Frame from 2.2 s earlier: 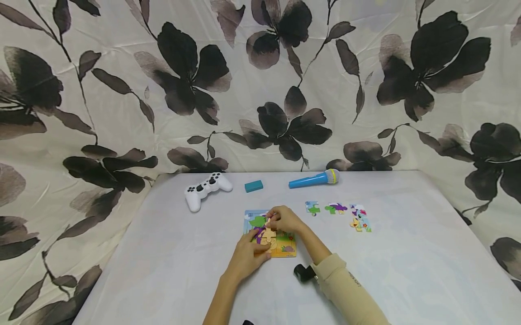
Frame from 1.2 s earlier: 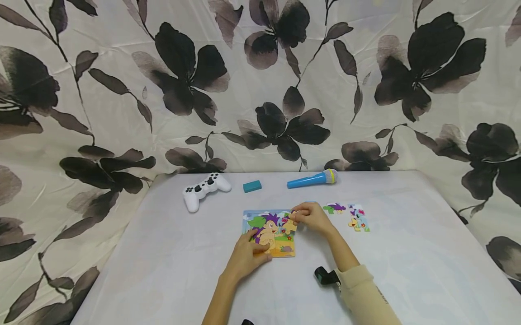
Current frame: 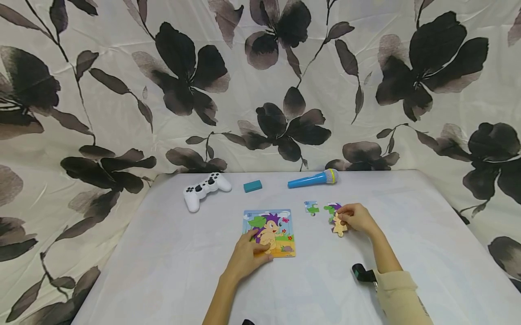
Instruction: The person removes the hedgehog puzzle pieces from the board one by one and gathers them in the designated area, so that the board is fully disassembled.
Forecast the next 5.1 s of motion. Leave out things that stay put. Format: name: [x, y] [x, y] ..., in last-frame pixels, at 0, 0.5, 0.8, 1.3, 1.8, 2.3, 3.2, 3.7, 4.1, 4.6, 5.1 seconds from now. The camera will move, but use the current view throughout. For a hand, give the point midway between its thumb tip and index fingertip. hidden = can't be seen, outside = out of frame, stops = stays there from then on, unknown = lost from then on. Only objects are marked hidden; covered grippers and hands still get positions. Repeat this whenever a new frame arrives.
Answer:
right hand: [330, 214] [329, 216] [329, 218] [330, 220] [330, 221] [307, 207] [250, 225] [250, 228] [251, 230] [251, 227] [252, 222]

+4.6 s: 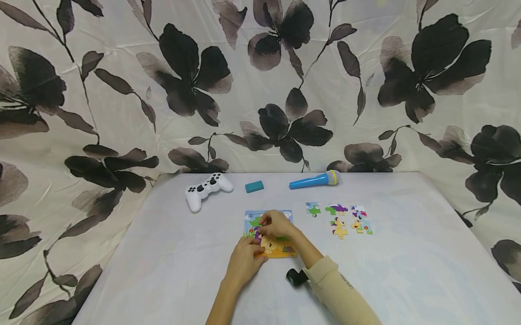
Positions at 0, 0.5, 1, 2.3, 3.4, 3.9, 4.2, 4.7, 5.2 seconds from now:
purple spikes and flower puzzle piece: [254, 232] [257, 232] [284, 225] [316, 227] stops
right hand: [252, 227] [254, 223] [279, 216] [310, 218] [305, 226] [288, 226] [277, 233] [272, 239] [274, 242]

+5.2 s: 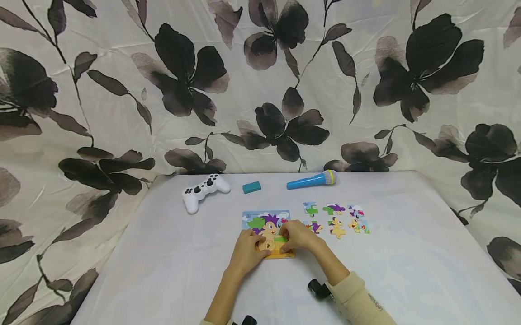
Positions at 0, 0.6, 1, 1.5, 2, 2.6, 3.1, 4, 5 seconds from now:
gray rock corner puzzle piece: [285, 250] [285, 250] [284, 249] [284, 247] [284, 244] [317, 242] [358, 243] [366, 242] [365, 243]
right hand: [272, 242] [272, 242] [273, 242] [274, 239] [278, 232] [308, 229] [346, 230] [355, 232] [353, 234]

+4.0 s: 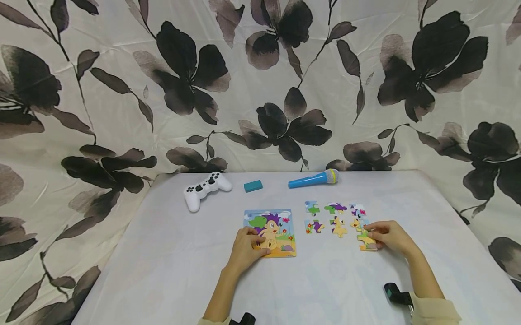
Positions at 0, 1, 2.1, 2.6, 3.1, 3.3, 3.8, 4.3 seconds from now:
right hand: [356, 232] [355, 234] [275, 227] [260, 238] [259, 242] [259, 243] [259, 244] [262, 240]

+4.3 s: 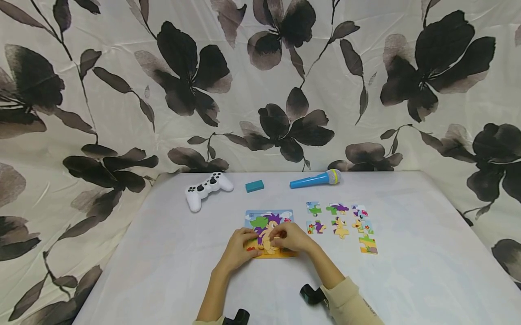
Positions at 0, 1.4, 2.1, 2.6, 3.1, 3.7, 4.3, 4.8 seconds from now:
hedgehog feet puzzle piece: [270, 246] [329, 240] [342, 243] [343, 243] [341, 244] stops
right hand: [263, 241] [324, 232] [334, 237] [334, 237] [331, 245] [331, 247] stops

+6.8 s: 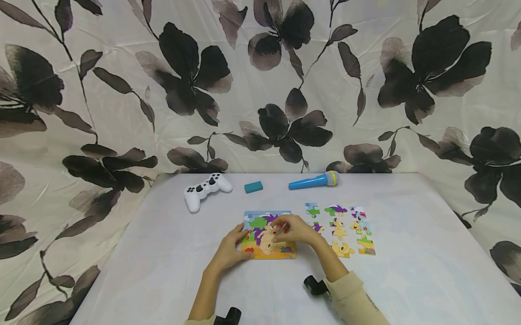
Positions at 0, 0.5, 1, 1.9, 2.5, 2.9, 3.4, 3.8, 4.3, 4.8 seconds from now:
red apples corner puzzle piece: [250, 247] [250, 247] [250, 247] [250, 246] [251, 246] [252, 245] [275, 241] [302, 242] [314, 246] [313, 247]
right hand: [265, 233] [250, 239] [245, 242] [245, 238] [244, 237] [246, 235] [267, 230] [292, 231] [304, 234] [299, 241]

